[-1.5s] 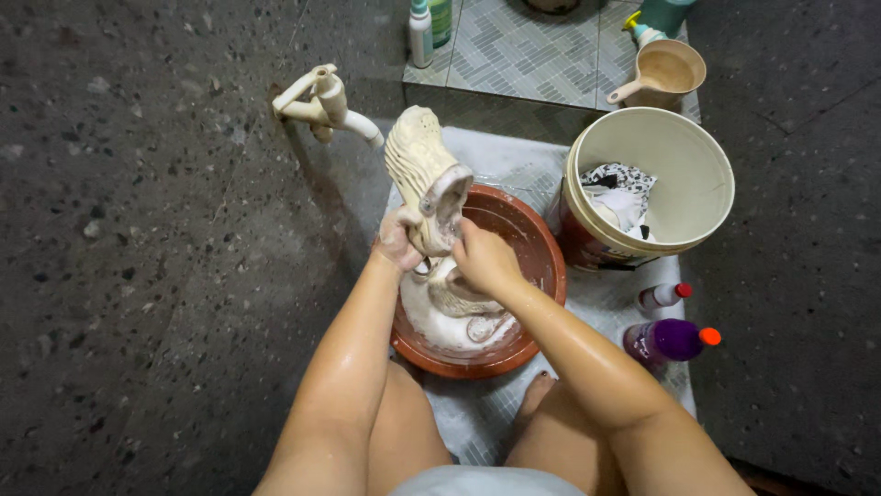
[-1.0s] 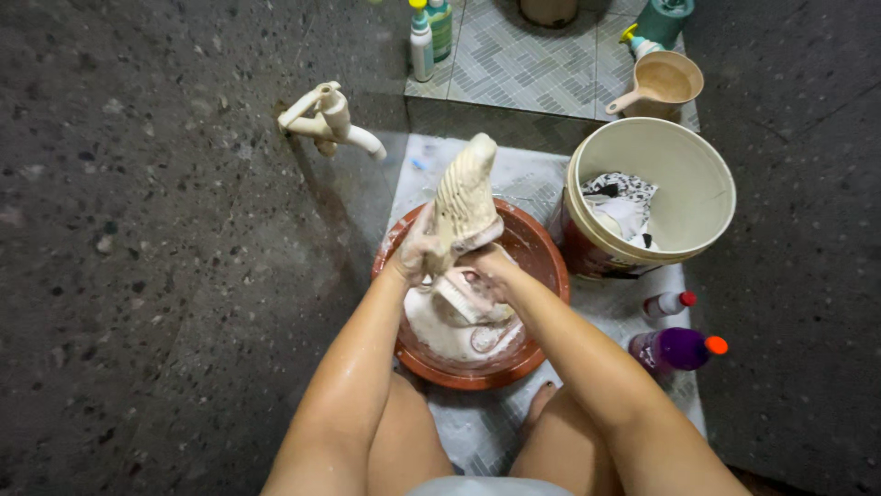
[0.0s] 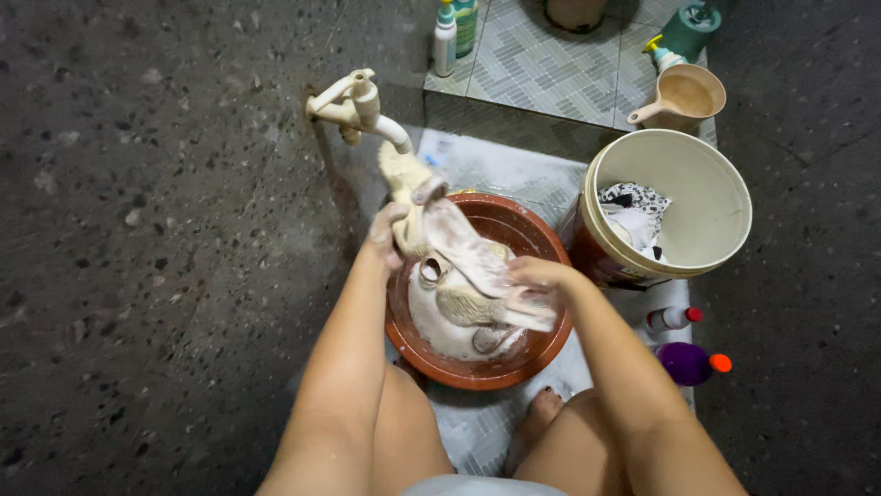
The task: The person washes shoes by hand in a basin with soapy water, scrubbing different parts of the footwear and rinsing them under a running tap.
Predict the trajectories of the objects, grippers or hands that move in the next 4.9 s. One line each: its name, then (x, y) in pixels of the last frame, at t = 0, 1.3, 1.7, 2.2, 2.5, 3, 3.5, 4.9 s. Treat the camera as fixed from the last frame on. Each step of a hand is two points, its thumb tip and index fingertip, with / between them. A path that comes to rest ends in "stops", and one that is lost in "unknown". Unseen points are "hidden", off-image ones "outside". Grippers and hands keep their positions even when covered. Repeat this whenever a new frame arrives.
cream rubber clog shoe: (409, 197) (462, 228) (460, 216) (450, 235) (450, 215) (445, 231) (454, 235) (442, 206)
soapy white washcloth: (482, 265) (484, 232) (444, 247) (483, 218) (432, 253) (467, 227) (486, 209) (423, 264)
left hand: (405, 207)/(420, 203) (461, 209)/(485, 220) (446, 218)/(472, 225) (436, 215)/(458, 219) (436, 209)/(458, 213) (437, 211)/(459, 214) (436, 212)/(458, 213) (427, 211)/(448, 205)
right hand: (498, 278)/(495, 276) (477, 237)/(494, 245) (441, 260)/(456, 262) (464, 228)/(482, 237) (429, 268)/(445, 269) (446, 236)/(461, 239) (472, 208)/(486, 223) (420, 271)/(440, 275)

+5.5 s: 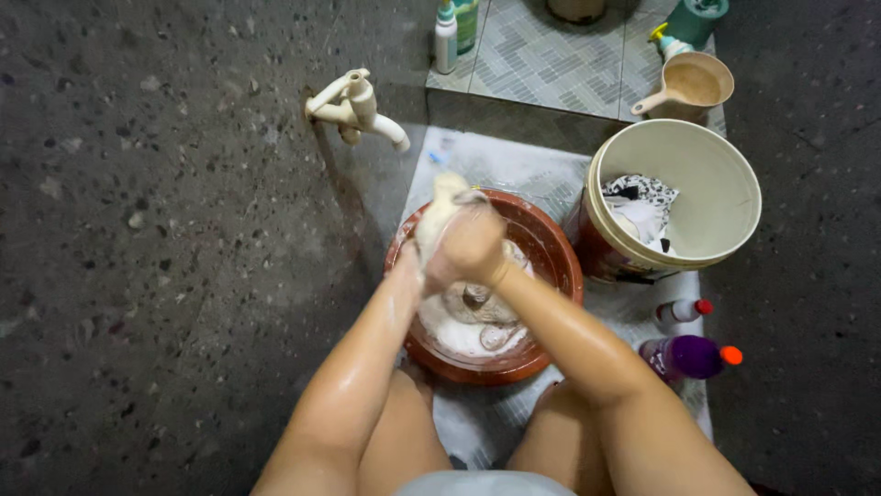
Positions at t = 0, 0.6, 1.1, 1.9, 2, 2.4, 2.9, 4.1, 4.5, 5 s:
cream rubber clog shoe: (442, 214) (441, 224) (460, 209) (435, 214) (425, 215) (415, 218) (418, 218) (418, 224) (425, 220) (461, 219)
soapy white washcloth: (440, 237) (471, 191) (487, 234) (459, 251) (474, 237) (467, 236) (463, 232) (438, 237) (431, 247) (470, 220)
left hand: (437, 217)/(457, 210) (422, 201)/(449, 204) (470, 221)/(447, 195) (459, 217)/(455, 231) (456, 219)/(453, 231) (448, 218)/(444, 228) (446, 215)/(443, 226) (448, 233)/(444, 233) (431, 214)/(438, 214) (450, 215)/(443, 222)
right hand: (441, 243)/(455, 247) (467, 242)/(480, 206) (475, 237)/(484, 230) (475, 249)/(491, 254) (484, 225)/(496, 233) (473, 219)/(484, 228) (467, 220)/(479, 229) (450, 237)/(465, 248) (446, 243)/(462, 252) (502, 200)/(464, 222)

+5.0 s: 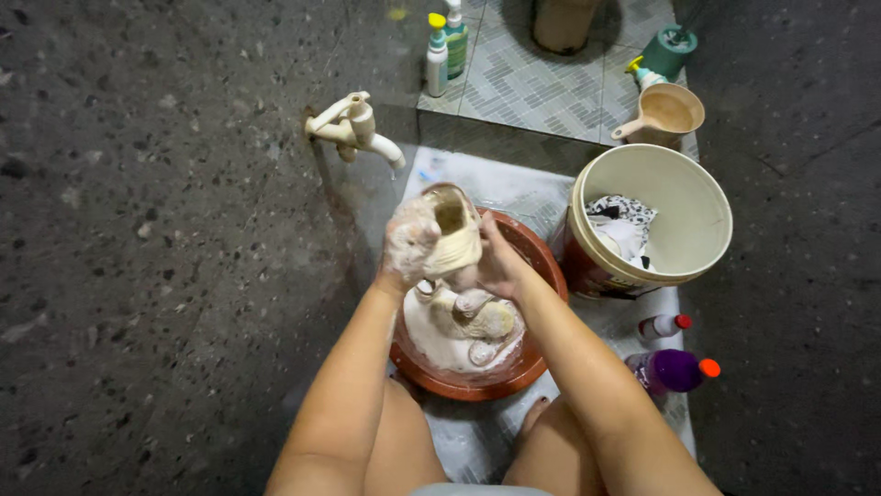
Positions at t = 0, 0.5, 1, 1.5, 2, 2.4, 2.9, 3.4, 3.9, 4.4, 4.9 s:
cream rubber clog shoe: (450, 231) (443, 198) (420, 207) (417, 204) (419, 201) (455, 230) (464, 241) (458, 233) (467, 228) (465, 243) (473, 254)
soapy white washcloth: (459, 233) (501, 205) (489, 241) (463, 265) (464, 265) (480, 270) (524, 204) (504, 186) (437, 251) (523, 210) (500, 253)
left hand: (441, 227)/(433, 233) (454, 214)/(469, 227) (432, 215)/(440, 209) (432, 217)/(443, 224) (442, 225)/(449, 236) (455, 248)/(462, 254) (459, 262)/(476, 235) (462, 260)/(461, 266) (455, 276)/(451, 275) (463, 282)/(459, 271) (437, 209)/(494, 228)
right hand: (489, 214)/(452, 235) (467, 222)/(486, 202) (487, 235)/(490, 231) (459, 250)/(468, 243) (463, 243)/(470, 239) (485, 252)/(489, 248) (527, 201)/(533, 195) (488, 198)/(500, 195) (457, 232)/(473, 222) (516, 208)/(523, 207) (500, 246)/(506, 240)

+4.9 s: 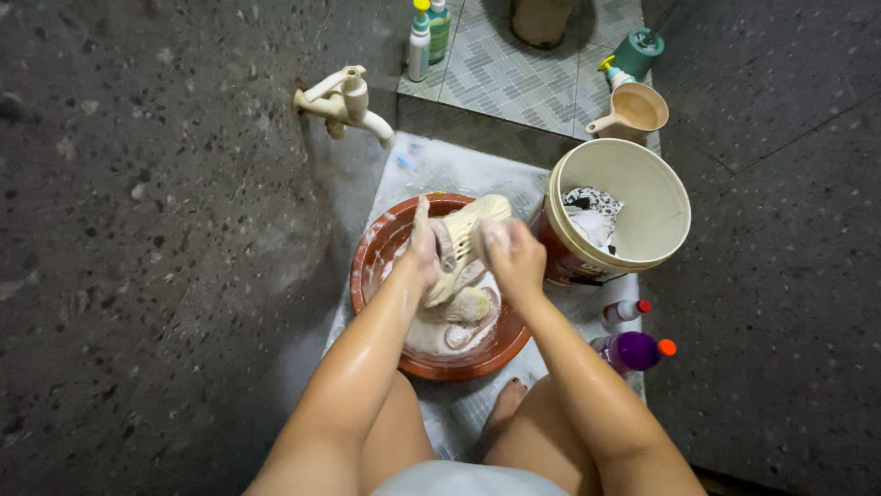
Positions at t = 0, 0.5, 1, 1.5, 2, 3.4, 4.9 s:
cream rubber clog shoe: (461, 241) (460, 210) (456, 213) (455, 215) (421, 196) (426, 230) (421, 231)
soapy white washcloth: (490, 240) (441, 233) (453, 250) (466, 270) (451, 217) (466, 240) (462, 278)
left hand: (426, 195)/(482, 215) (432, 202)/(461, 202) (437, 205)/(470, 207) (465, 224)/(466, 230) (454, 235)/(456, 235) (439, 268)/(441, 270) (430, 278)/(422, 262)
right hand: (491, 233)/(497, 227) (443, 231)/(453, 220) (454, 244)/(461, 238) (471, 262)/(471, 257) (455, 212)/(465, 208) (463, 210)/(477, 210) (450, 288)/(451, 284)

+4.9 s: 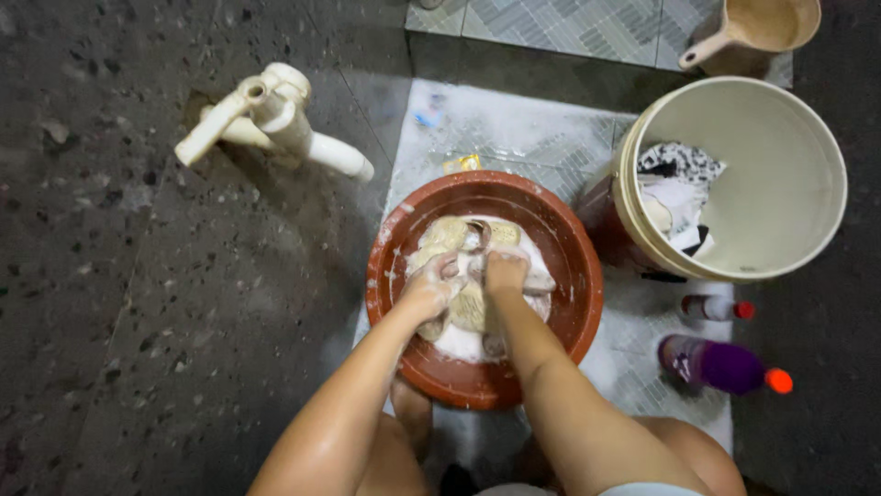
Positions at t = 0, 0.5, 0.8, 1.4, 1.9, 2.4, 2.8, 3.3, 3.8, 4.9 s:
cream rubber clog shoe: (440, 248) (419, 395) stops
soapy white washcloth: (507, 256) (516, 221) (457, 268) (487, 271) (520, 229) (536, 173) (498, 165) (451, 223) (479, 224) (436, 248)
small pink sandal: hidden (487, 232) (425, 312) (457, 254) (488, 275) (479, 278) (466, 274) (450, 281) (441, 273) (404, 237)
left hand: (462, 279)/(454, 256) (425, 235)/(428, 234) (437, 214)/(472, 223) (442, 229)/(484, 238) (491, 260)/(505, 227) (486, 282)/(492, 233) (482, 265)/(481, 218) (471, 266)/(468, 227) (461, 265)/(469, 234) (408, 213)/(452, 214)
right hand: (492, 268)/(494, 263) (497, 248)/(507, 244) (444, 312)/(438, 302) (476, 326)/(471, 315) (509, 223)/(529, 215) (506, 187)/(521, 179) (484, 174)/(491, 169) (464, 213)/(473, 198) (478, 224)/(485, 204) (435, 249)/(448, 236)

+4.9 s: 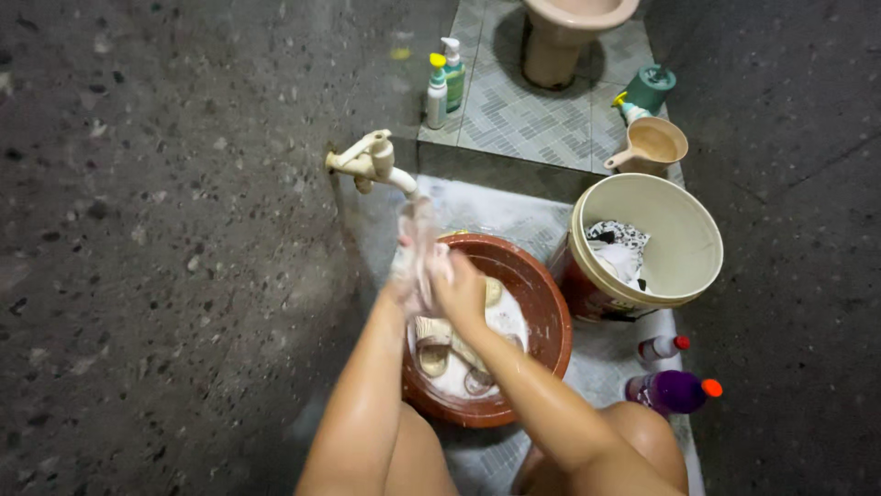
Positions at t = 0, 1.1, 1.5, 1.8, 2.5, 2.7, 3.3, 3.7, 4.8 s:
soapy white washcloth: (439, 263) (453, 240) (505, 242) (504, 261) (502, 300) (491, 273) (416, 103) (408, 117) (418, 108)
small pink sandal: (418, 251) (446, 279) (440, 256) (458, 258) (459, 332) stops
white plastic tap lever: (359, 146) (359, 146) (359, 146) (359, 146) (359, 146) (359, 146) (342, 148) (353, 139) (382, 144)
left hand: (417, 243)/(446, 247) (456, 268)/(450, 242) (443, 244)/(428, 251) (440, 246)/(439, 242) (429, 263)/(432, 269) (431, 257)/(433, 265) (429, 247)/(427, 253) (429, 246)/(429, 250) (420, 241)/(426, 242)
right hand: (439, 262)/(446, 256) (454, 228)/(465, 221) (497, 236)/(503, 236) (470, 275)/(471, 267) (495, 306)/(501, 308) (486, 263)/(487, 266) (331, 142)/(368, 101) (336, 149)/(352, 135) (414, 157)/(407, 133)

